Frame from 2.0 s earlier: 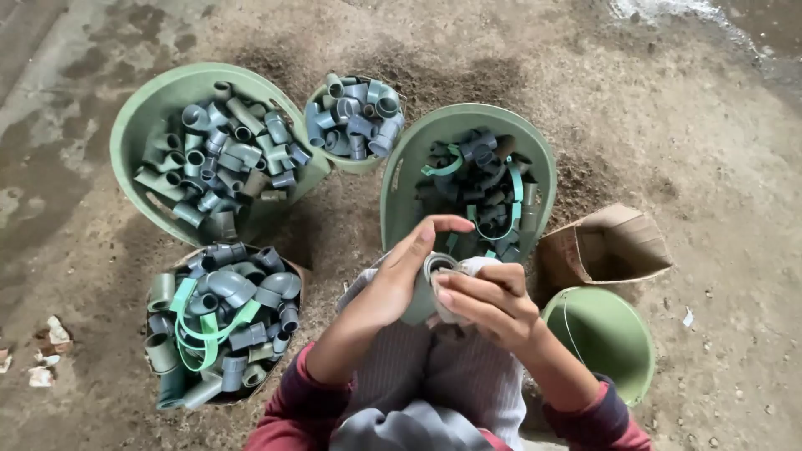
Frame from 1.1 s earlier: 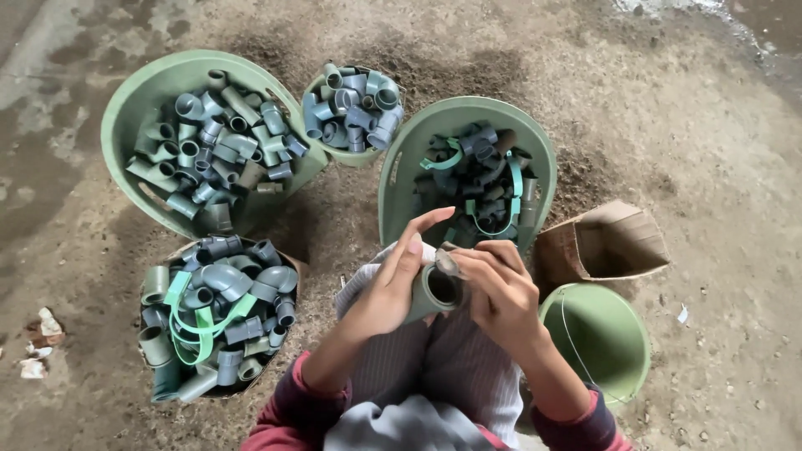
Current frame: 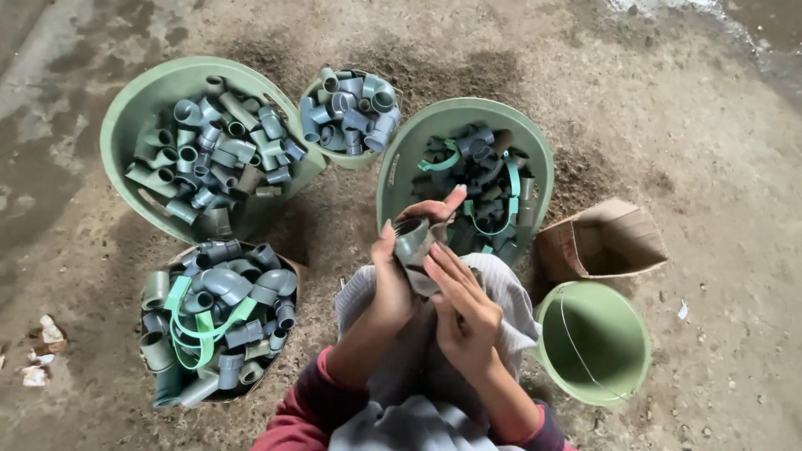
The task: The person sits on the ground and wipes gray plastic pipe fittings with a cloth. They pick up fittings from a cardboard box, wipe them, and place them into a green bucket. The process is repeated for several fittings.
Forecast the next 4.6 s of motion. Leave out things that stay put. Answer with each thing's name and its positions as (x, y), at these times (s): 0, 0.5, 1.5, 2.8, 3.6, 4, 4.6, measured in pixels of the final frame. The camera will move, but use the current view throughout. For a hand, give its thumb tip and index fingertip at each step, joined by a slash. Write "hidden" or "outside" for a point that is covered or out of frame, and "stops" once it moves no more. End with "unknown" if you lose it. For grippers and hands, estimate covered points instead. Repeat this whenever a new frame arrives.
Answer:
gray-green pipe fitting: (414, 243) (412, 241) (404, 245) (439, 243) (380, 228) (379, 253) (72, 301)
gray-brown wiping cloth: (429, 266) (445, 250) (417, 252) (451, 290) (453, 298) (412, 278) (222, 278)
left hand: (390, 224)/(442, 215) (369, 228)/(422, 200) (373, 224)/(397, 213) (408, 240)/(411, 217) (353, 193)/(351, 184) (353, 221)/(366, 231) (139, 281)/(136, 269)
right hand: (440, 292)/(426, 264) (427, 286)/(420, 263) (414, 283)/(411, 250) (440, 274)/(445, 293) (493, 280)/(467, 277) (408, 269)/(399, 252) (182, 269)/(175, 245)

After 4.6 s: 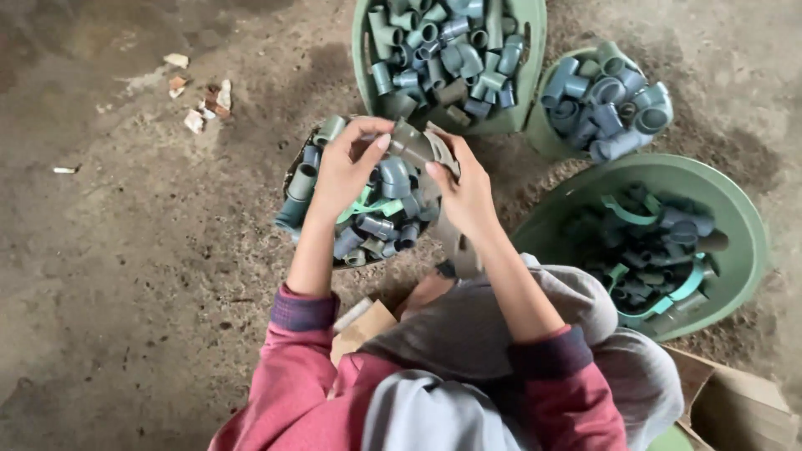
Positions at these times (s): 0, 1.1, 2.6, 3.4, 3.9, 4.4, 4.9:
gray-green pipe fitting: (411, 145) (356, 111) hidden (408, 141) stops
blue-gray tee pipe fitting: hidden hidden hidden (734, 307) (662, 321) (659, 306) (644, 296)
gray-brown wiping cloth: (445, 188) (487, 143) (631, 262) outside (768, 362) (735, 355) (731, 353)
left hand: (385, 138)/(389, 125) (349, 121)/(348, 118) (690, 217)/(678, 210) (706, 303)/(724, 275) (657, 312)/(673, 280) (671, 320)/(671, 271) (660, 273)/(658, 249)
right hand: (425, 156)/(432, 130) (502, 134)/(507, 125) (665, 229)/(657, 236) outside (784, 359)/(760, 345) (769, 356)/(742, 340) (774, 389)/(743, 365)

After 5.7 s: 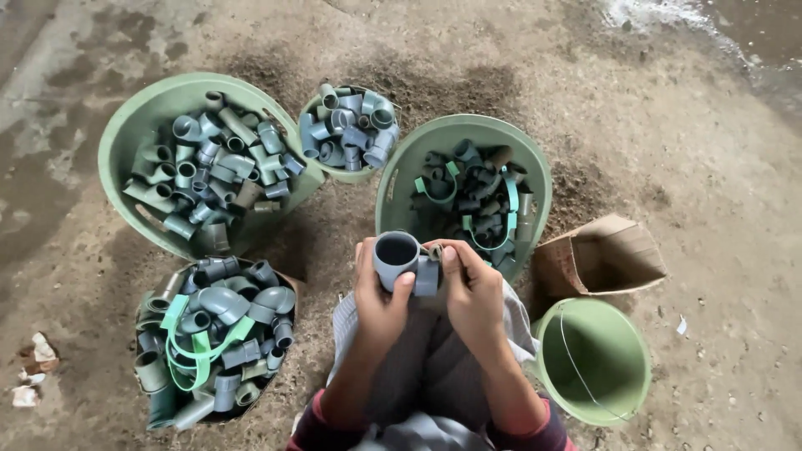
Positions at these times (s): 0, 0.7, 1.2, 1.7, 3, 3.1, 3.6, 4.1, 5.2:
blue-gray tee pipe fitting: (403, 264) (399, 272) (420, 278) (420, 264) (385, 329) (387, 325) (440, 289) (406, 259) (414, 288)
gray-brown wiping cloth: (437, 266) (433, 280) (458, 303) (453, 282) (427, 297) (439, 289) (496, 296) (432, 232) (455, 308)
left hand: (412, 272)/(382, 234) (398, 227)/(383, 240) (428, 306)/(417, 247) (359, 244)/(415, 207) (364, 257)/(408, 272) (363, 269)/(418, 281) (432, 285)/(446, 271) (388, 277)/(376, 216) (401, 317)/(387, 238)
right hand: (449, 247)/(426, 247) (388, 322)/(417, 276) (423, 312)/(434, 286) (444, 298)/(452, 290) (422, 354)/(411, 317) (417, 347)/(419, 328) (468, 314)/(485, 287) (432, 289)/(441, 277) (434, 320)/(428, 321)

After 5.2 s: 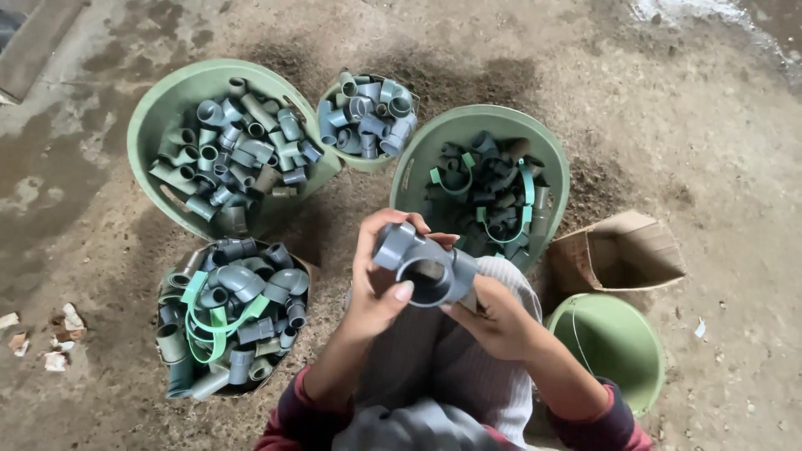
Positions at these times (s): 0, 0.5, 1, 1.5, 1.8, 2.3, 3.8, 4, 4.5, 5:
blue-gray tee pipe fitting: (426, 267) (430, 261) (432, 272) (434, 271) (439, 269) (400, 248) (441, 293) (439, 263) (433, 273) (431, 279)
gray-brown wiping cloth: (466, 291) (471, 251) (464, 308) (462, 249) (479, 296) (474, 251) (489, 279) (497, 232) (457, 237) (464, 269)
left hand: (412, 291)/(401, 215) (429, 274)/(401, 222) (425, 296)/(414, 223) (439, 289)/(414, 229) (433, 307)/(422, 227) (404, 262)/(345, 203) (447, 298)/(451, 197) (418, 248)/(434, 187) (408, 274)/(432, 223) (402, 275)/(433, 220)
right hand: (445, 302)/(438, 302) (464, 295)/(460, 284) (435, 316)/(425, 297) (455, 286)/(452, 297) (445, 310)/(435, 295) (489, 257)/(467, 243) (472, 302)/(476, 278) (510, 253)/(505, 217) (464, 267)/(436, 261) (475, 301)/(449, 284)

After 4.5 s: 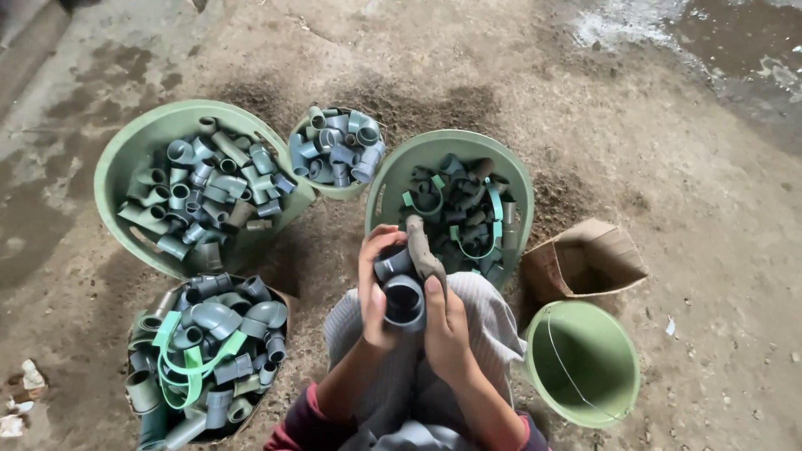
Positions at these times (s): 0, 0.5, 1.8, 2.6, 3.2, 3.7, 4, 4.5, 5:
blue-gray tee pipe fitting: (401, 288) (397, 293) (402, 262) (384, 261) (398, 274) (401, 275) (395, 268) (413, 274) (413, 280)
gray-brown wiping cloth: (426, 254) (435, 284) (442, 264) (412, 302) (427, 281) (425, 253) (425, 265) (434, 257) (439, 259)
left hand: (376, 290)/(397, 241) (369, 291)/(396, 238) (408, 272)/(390, 244) (385, 269)/(390, 234) (380, 273)/(414, 249) (403, 270)/(395, 239) (394, 260)/(380, 234) (420, 267)/(398, 227) (409, 264)/(412, 232)
right hand: (434, 282)/(409, 279) (447, 314)/(423, 301) (446, 286)/(432, 302) (411, 324)/(405, 300) (428, 301)/(427, 262) (426, 292)/(422, 257) (437, 306)/(433, 284) (440, 261)/(429, 240) (449, 269)/(433, 260)

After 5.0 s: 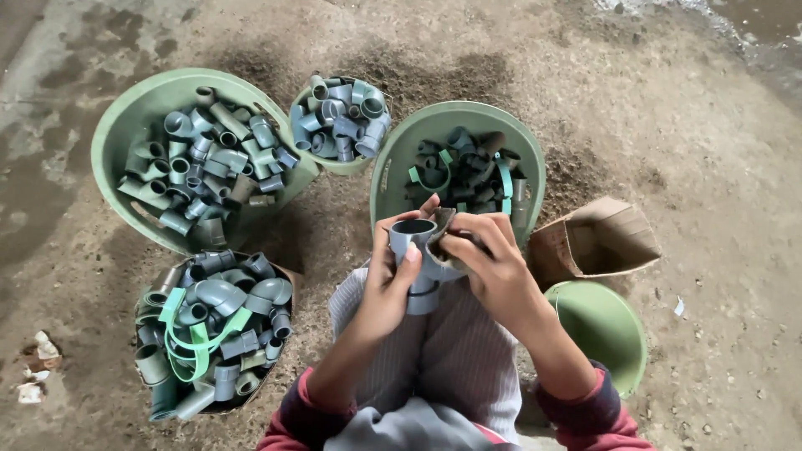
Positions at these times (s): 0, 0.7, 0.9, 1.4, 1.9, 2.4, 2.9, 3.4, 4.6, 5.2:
blue-gray tee pipe fitting: (419, 263) (420, 258) (414, 256) (418, 270) (413, 282) (413, 273) (413, 272) (412, 273) (407, 277) (423, 283)
gray-brown wiping cloth: (446, 242) (458, 229) (441, 256) (475, 246) (473, 250) (505, 264) (455, 280) (472, 262) (462, 273) (464, 279)
left hand: (414, 247)/(417, 213) (417, 229)/(414, 215) (427, 220)/(424, 218) (422, 238)/(425, 242) (408, 259)/(424, 227) (410, 253)/(422, 223) (413, 253)/(423, 224) (403, 251)/(419, 225) (407, 289)/(396, 224) (434, 318)/(405, 240)
right hand: (456, 253)/(440, 243) (477, 236)/(450, 233) (438, 262)/(428, 271) (453, 276)/(437, 274) (476, 261)/(464, 245) (544, 240)/(521, 230) (479, 305)/(459, 288) (481, 268)/(475, 237) (460, 301)/(464, 286) (460, 278)/(462, 273)

